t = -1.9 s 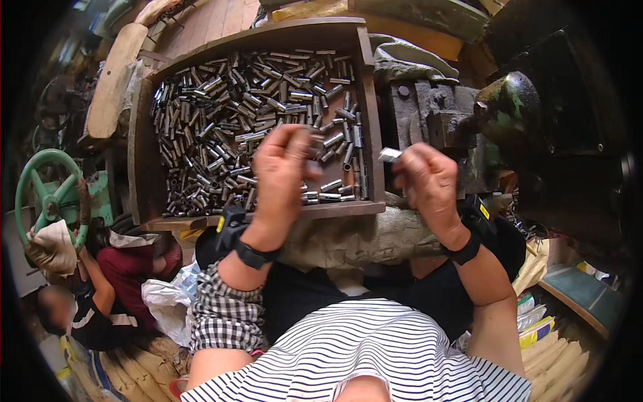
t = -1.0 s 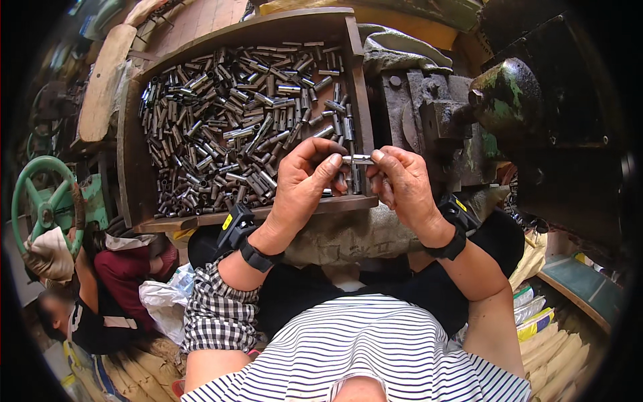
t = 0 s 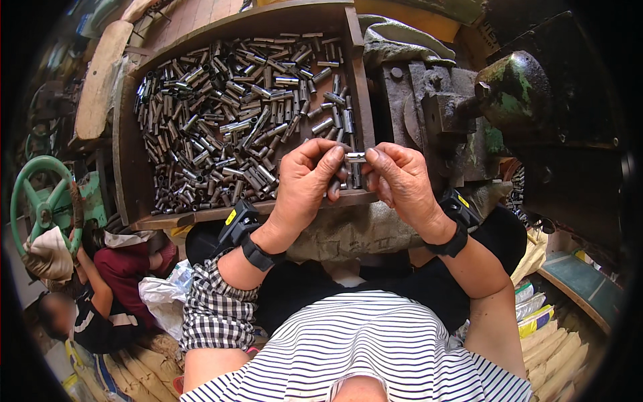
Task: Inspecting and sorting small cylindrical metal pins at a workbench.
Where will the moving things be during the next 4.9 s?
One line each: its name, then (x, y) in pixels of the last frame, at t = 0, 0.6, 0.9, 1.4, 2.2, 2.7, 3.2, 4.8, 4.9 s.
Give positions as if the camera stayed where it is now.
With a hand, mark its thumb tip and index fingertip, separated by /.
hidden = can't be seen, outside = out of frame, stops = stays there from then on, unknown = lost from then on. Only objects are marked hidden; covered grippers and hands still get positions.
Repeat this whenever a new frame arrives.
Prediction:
small cylindrical metal pin: (356, 157) (346, 201) (268, 125) (281, 130) (299, 139) (308, 143) (317, 145) (244, 130) (248, 131)
small cylindrical metal pin: hidden hidden hidden (330, 95) (341, 160) (339, 160) (345, 157) (252, 125) (256, 127)
left hand: (339, 152)/(346, 151) (357, 216)/(354, 181) (269, 134)/(274, 119) (298, 164)/(285, 160) (306, 152)/(313, 143) (311, 148)/(322, 144) (326, 152)/(333, 146) (260, 129)/(261, 118) (266, 130)/(266, 119)
right hand: (374, 151)/(366, 170) (359, 190)/(360, 206) (345, 129)/(349, 125) (338, 118)/(339, 111) (354, 160)/(347, 158) (358, 157)/(352, 157) (365, 152)/(363, 153) (332, 125)/(332, 120) (330, 124)/(333, 118)

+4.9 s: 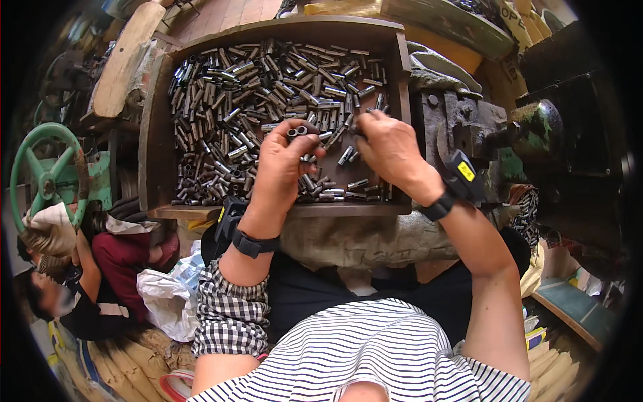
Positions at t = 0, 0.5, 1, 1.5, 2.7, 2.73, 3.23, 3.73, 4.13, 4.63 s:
small cylindrical metal pin: (292, 134) (319, 143) (345, 153) (346, 156) (353, 166) (353, 165) (330, 163) (411, 134) (417, 120) (431, 128)
small cylindrical metal pin: (301, 131) (327, 143) (352, 156) (355, 155) (366, 163) (366, 162) (342, 159) (420, 131) (426, 120) (439, 128)
small cylindrical metal pin: (370, 113) (390, 168) (387, 169) (384, 166) (383, 170) (383, 169) (367, 165) (440, 140) (443, 131) (450, 140)
left hand: (311, 136)/(311, 125) (349, 160)/(343, 155) (366, 165)/(366, 160) (370, 162)/(372, 154) (383, 175)/(380, 170) (382, 171)/(380, 166) (359, 165)/(358, 159) (434, 143)/(430, 136) (434, 129)/(431, 128) (451, 141)/(447, 136)
right hand: (367, 139)/(370, 133) (392, 177)/(402, 167) (401, 161)/(395, 158) (403, 160)/(398, 160) (397, 169)/(398, 169) (396, 167)/(397, 167) (509, 299)/(532, 272) (584, 234)/(597, 230) unknown

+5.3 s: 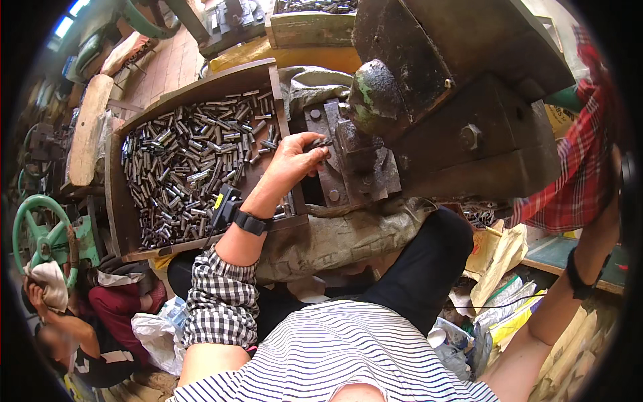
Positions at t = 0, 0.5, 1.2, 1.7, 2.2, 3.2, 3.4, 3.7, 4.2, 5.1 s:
small cylindrical metal pin: (315, 144) (318, 143) (330, 147) (333, 147) (335, 146) hidden hidden hidden hidden hidden
green press handwheel with red plaid cloth tied on: (588, 116) (575, 133) hidden hidden (579, 127) (539, 182) (522, 200) (522, 200) (522, 200) hidden
left hand: (328, 153)/(324, 145) (331, 146)/(331, 141) (323, 149)/(327, 136) (326, 150)/(331, 140) (333, 148)/(334, 139) (285, 174)/(280, 167) (247, 188)/(244, 179) (255, 200)/(253, 191) (257, 194)/(251, 187) (276, 179)/(274, 165)
right hand: (617, 150)/(603, 114) (552, 184)/(582, 164) unknown

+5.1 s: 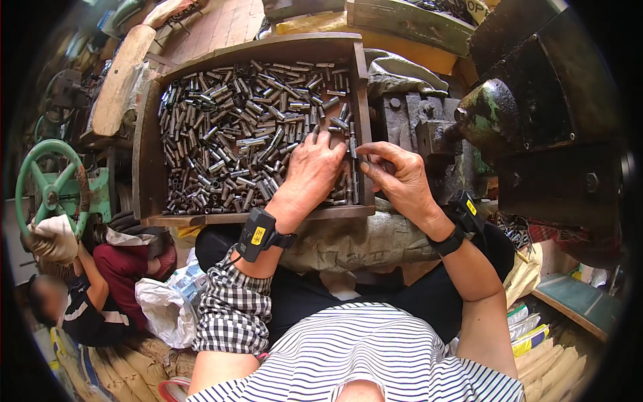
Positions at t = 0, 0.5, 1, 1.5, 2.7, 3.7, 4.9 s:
small cylindrical metal pin: (364, 159) (362, 162) (359, 163) (356, 168) hidden (330, 155) (326, 161)
left hand: (340, 162)/(341, 147) (345, 170)/(343, 159) (336, 155)/(341, 153) (342, 162)/(345, 162) (333, 182)/(322, 175) (344, 159)/(340, 156) (337, 169)/(343, 161)
right hand: (368, 166)/(365, 149) (375, 160)/(375, 158) (373, 160)/(370, 160) (373, 161)/(370, 161) (360, 166)/(356, 154) (346, 185)/(354, 183) (356, 176)/(354, 164)

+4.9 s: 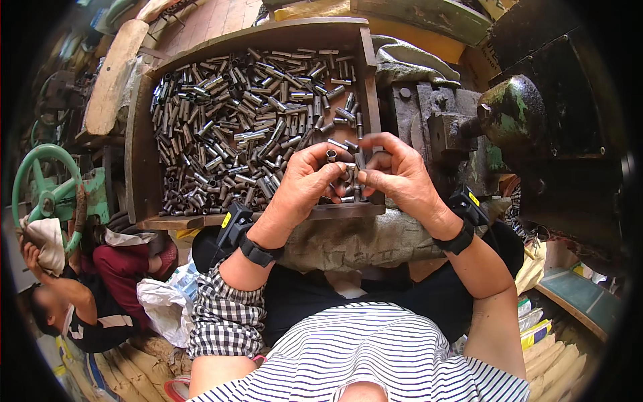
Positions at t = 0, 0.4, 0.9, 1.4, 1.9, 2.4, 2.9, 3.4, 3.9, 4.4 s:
small cylindrical metal pin: (331, 156) (322, 151) (319, 149) (321, 153) (353, 181) (275, 141) (292, 143) (310, 145) (327, 147) (328, 148)
small cylindrical metal pin: (353, 173) (368, 157) (358, 155) (357, 160) (362, 168) (284, 139) (301, 142) (318, 144) (335, 148) (338, 146)
small cylindrical metal pin: hidden hidden hidden hidden hidden hidden (363, 151) (372, 163) stops
left hand: (343, 164)/(349, 156) (336, 157)/(342, 153) (334, 154)/(339, 150) (339, 158)/(343, 154) (342, 183)/(361, 151) (287, 145)/(293, 135) (352, 178)/(342, 168) (349, 174)/(344, 159) (346, 157)/(349, 151) (348, 156)/(351, 149)
right hand: (364, 173)/(361, 159) (378, 152)/(370, 147) (374, 152)/(373, 159) (377, 153)/(375, 163) (368, 165)/(369, 174) (349, 174)/(342, 168) (368, 160)/(380, 150) (376, 167)/(380, 158) (385, 156)/(382, 154) (382, 165)/(379, 160)

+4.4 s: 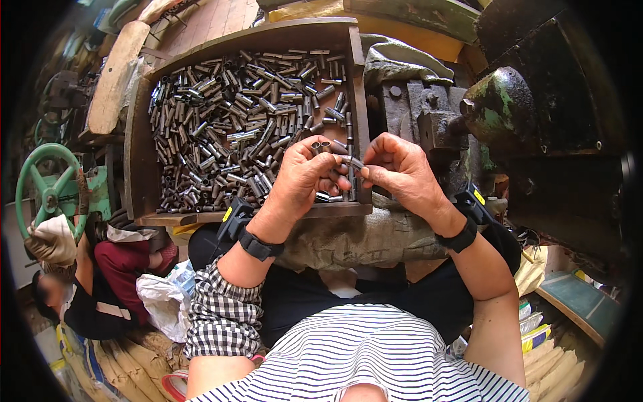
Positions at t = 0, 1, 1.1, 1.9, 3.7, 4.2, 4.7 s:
small cylindrical metal pin: (315, 148) (315, 150) (317, 153) (291, 154) (404, 122) (400, 127) (398, 125)
small cylindrical metal pin: (325, 146) (325, 147) (328, 150) (304, 150) (413, 122) (410, 126) (411, 132)
small cylindrical metal pin: (356, 163) (355, 156) (355, 159) (333, 154) (421, 133) hidden hidden
left hand: (335, 155)/(339, 149) (340, 155)/(342, 151) (341, 154)/(343, 152) (321, 154)/(321, 146) (422, 134)/(419, 129) (408, 137)/(410, 127) (410, 132)/(410, 127)
right hand: (369, 164)/(366, 159) (373, 152)/(374, 152) (373, 154)/(372, 154) (409, 256)/(427, 223) (587, 247)/(614, 240) unknown

